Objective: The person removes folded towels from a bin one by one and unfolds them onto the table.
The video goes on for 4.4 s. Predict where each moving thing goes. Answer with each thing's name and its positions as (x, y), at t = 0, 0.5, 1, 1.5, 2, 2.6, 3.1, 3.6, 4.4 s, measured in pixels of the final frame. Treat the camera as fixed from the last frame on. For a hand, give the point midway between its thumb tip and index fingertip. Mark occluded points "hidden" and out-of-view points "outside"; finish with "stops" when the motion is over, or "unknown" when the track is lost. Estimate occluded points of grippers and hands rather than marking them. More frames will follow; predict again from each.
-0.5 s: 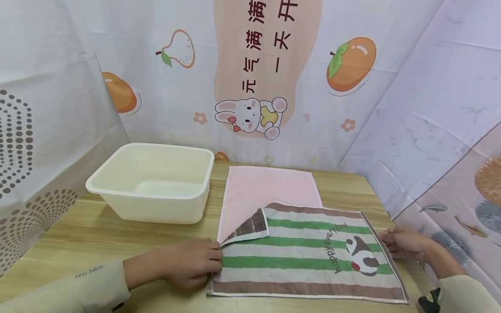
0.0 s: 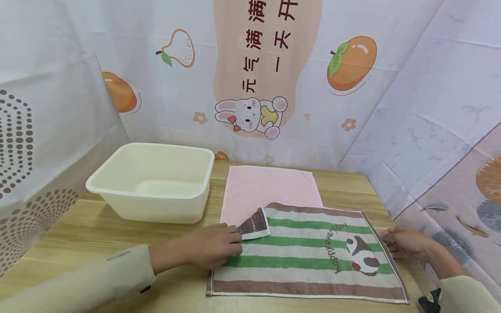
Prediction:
left hand: (231, 256) (247, 236) (236, 219) (228, 215) (232, 216) (231, 212) (231, 213) (225, 212) (228, 208)

